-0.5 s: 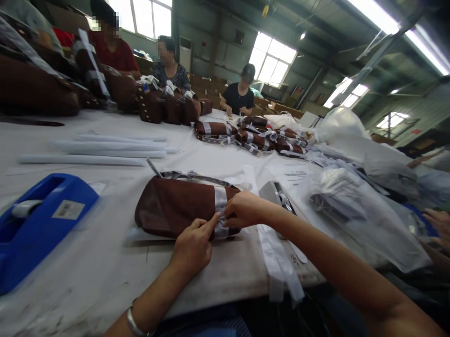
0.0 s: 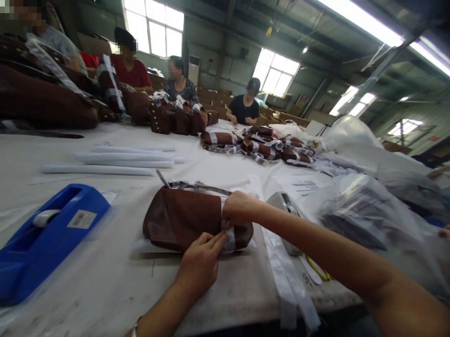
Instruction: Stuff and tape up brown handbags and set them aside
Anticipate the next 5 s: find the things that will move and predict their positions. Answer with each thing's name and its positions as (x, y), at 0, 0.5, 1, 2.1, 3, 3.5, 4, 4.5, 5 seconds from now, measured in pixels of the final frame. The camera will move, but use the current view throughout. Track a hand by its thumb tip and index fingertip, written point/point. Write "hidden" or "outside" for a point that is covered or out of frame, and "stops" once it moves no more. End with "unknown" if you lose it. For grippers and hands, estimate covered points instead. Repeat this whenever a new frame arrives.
brown leather handbag: (195, 220) (195, 220) (195, 220) (205, 220) (198, 212) (194, 214) (193, 214) (192, 209) (180, 185)
white translucent wrapping strip: hidden hidden hidden hidden hidden hidden (281, 258) (231, 259) (214, 264)
left hand: (210, 258)/(228, 234) (209, 256)/(228, 234) (209, 255)/(226, 235) (154, 256)/(181, 237) (157, 240)/(170, 222) (156, 241)/(168, 222) (153, 241)/(166, 223) (149, 238)/(159, 219) (145, 218)/(136, 199)
right hand: (228, 226)/(229, 219) (230, 198)/(236, 195) (226, 243)/(221, 221) (202, 257)/(205, 249) (211, 263)/(208, 246) (288, 265)/(285, 258) (288, 251)/(283, 248) (220, 312)/(216, 306) (192, 257)/(203, 228)

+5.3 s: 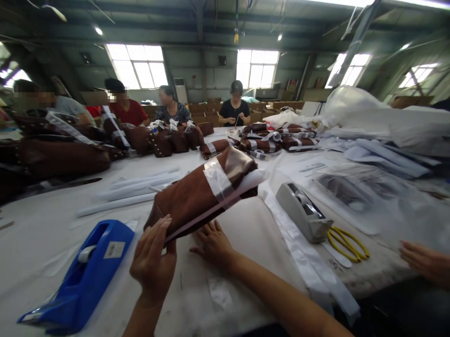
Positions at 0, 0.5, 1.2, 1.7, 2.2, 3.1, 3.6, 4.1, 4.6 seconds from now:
brown leather handbag: (200, 195) (229, 231) (235, 241) stops
white translucent wrapping strip: (217, 276) (218, 304) hidden hidden hidden hidden (195, 190) (208, 210) (211, 200)
left hand: (174, 233)/(169, 220) (198, 265)/(211, 253) (201, 272)/(212, 264) (197, 269)/(208, 258) (200, 276)/(210, 261) (198, 279)/(210, 264) (201, 279)/(213, 265) (202, 281)/(214, 268) (205, 281)/(217, 270)
right hand: (190, 252)/(193, 229) (229, 249)/(217, 241) (225, 206)/(215, 212) (218, 208)/(216, 208) (200, 202)/(197, 204) (195, 209)/(200, 210) (192, 207)/(194, 205) (197, 212)/(192, 211) (194, 209)/(192, 204)

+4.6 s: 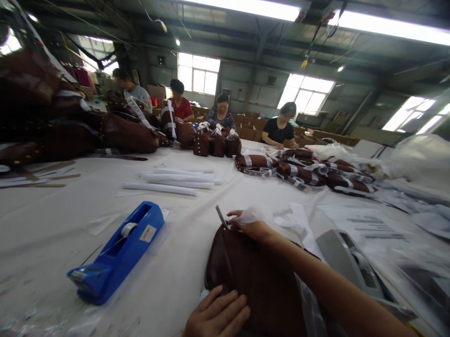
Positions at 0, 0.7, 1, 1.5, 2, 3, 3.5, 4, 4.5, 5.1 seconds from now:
white translucent wrapping strip: (247, 218) (257, 213) (252, 226) (241, 255) (245, 268) (252, 266) (251, 266) (248, 267) (250, 269) (250, 274)
left hand: (238, 321)/(250, 311) (238, 321)/(251, 309) (236, 320)/(251, 309) (241, 317)/(256, 305) (235, 311)/(243, 301) (248, 306)/(268, 299) (242, 309)/(262, 301) (240, 314)/(260, 303) (238, 313)/(256, 304) (237, 328)/(252, 317)
right hand: (230, 222)/(226, 215) (232, 224)/(235, 229) (234, 230)/(233, 232) (244, 276)/(234, 278) (255, 313)/(243, 302) outside outside outside outside (266, 314)/(254, 304)

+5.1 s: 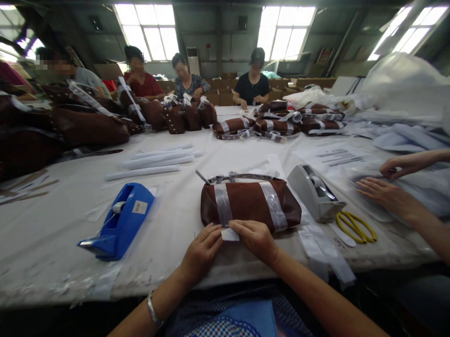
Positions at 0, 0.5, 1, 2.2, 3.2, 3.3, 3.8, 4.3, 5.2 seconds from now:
left hand: (219, 243)/(229, 234) (223, 230)/(219, 213) (223, 226)/(225, 217) (213, 233)/(227, 226) (224, 228)/(228, 215) (225, 227)/(226, 212) (220, 224)/(210, 201) (219, 225)/(208, 202) (222, 228)/(228, 215)
right hand: (237, 229)/(227, 226) (229, 219)/(228, 220) (227, 215)/(232, 214) unknown

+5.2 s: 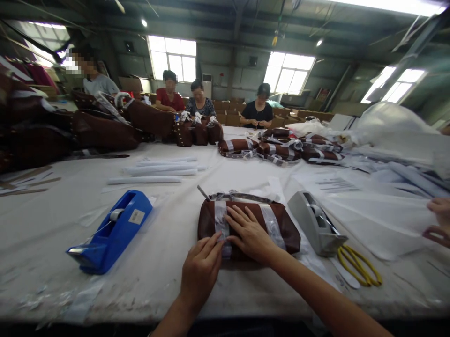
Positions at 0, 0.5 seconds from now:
left hand: (219, 250)/(227, 237) (214, 235)/(209, 218)
right hand: (229, 239)/(223, 218) (291, 228)/(294, 218)

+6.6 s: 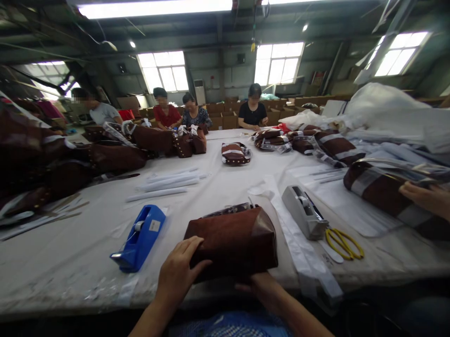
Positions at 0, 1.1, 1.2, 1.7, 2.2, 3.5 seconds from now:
brown leather handbag: (231, 243) (228, 236) (228, 234) (226, 231) (229, 236) (224, 233)
left hand: (205, 257)/(203, 238) (218, 264)/(226, 264) (218, 264)/(226, 265) (220, 255)/(227, 241) (207, 250)/(210, 231) (215, 281)/(226, 261)

